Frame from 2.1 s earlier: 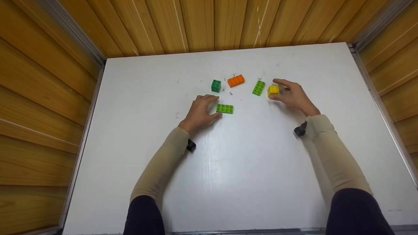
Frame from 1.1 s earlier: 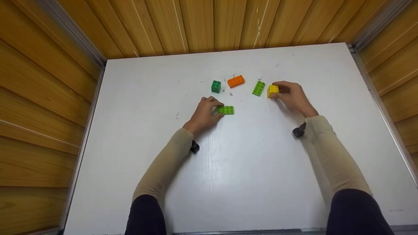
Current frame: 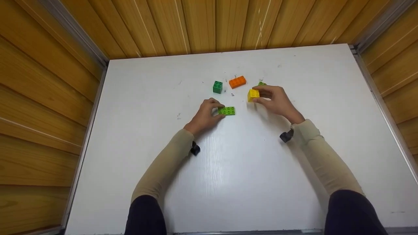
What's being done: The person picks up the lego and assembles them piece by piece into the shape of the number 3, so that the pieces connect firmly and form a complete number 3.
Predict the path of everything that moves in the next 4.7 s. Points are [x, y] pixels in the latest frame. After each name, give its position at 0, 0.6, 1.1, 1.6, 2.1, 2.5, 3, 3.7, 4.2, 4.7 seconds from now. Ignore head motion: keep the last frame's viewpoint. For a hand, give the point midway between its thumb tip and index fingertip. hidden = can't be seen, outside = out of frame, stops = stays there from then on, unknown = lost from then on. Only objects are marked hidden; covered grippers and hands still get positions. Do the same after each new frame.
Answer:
yellow square lego brick: [253, 95] [244, 99] [239, 102] [236, 105] [234, 107] [233, 108] stops
right hand: [256, 96] [247, 100] [241, 104] [238, 106] [236, 108] [234, 110] stops

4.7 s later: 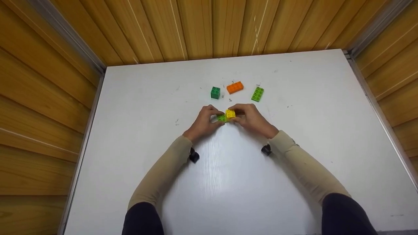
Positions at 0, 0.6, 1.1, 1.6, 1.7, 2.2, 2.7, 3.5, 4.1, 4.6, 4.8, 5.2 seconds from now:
right hand: [232, 117] [234, 112] [238, 98] [241, 89] [241, 88] [239, 88] [239, 89] [239, 87] [241, 87] [239, 89] stops

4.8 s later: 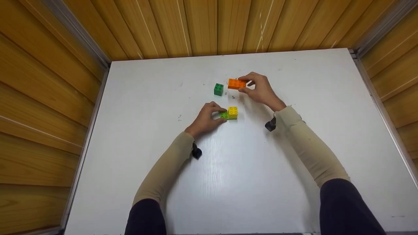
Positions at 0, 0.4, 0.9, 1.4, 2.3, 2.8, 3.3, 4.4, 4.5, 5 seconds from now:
orange rectangular lego brick: [237, 84] [236, 86] [235, 87] [234, 89] [231, 95] [231, 98] [231, 101] [229, 108] stops
right hand: [241, 86] [240, 87] [239, 89] [239, 91] [236, 96] [236, 100] [235, 103] [234, 111] stops

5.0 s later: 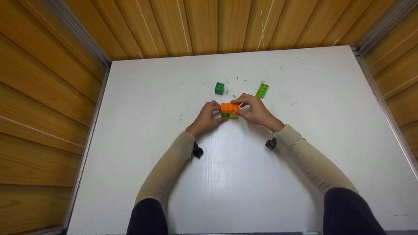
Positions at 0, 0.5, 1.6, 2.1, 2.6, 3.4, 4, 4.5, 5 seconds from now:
left hand: [232, 116] [231, 116] [230, 115] [229, 112] [226, 99] [223, 88] stops

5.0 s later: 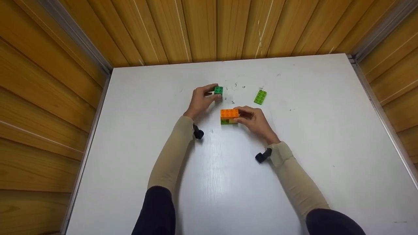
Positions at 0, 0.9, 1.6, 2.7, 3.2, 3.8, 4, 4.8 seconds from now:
dark green square lego brick: [218, 91] [225, 94] [230, 99] [233, 107] stops
left hand: [223, 92] [230, 96] [235, 101] [239, 110] [240, 111] stops

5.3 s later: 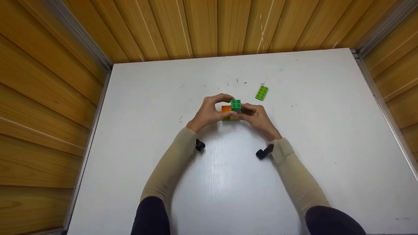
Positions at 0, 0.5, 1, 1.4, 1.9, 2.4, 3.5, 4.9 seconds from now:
left hand: [238, 108] [231, 112] stops
right hand: [237, 113] [238, 113] [238, 113] [238, 113] [245, 109] [258, 97] [268, 92] [264, 94]

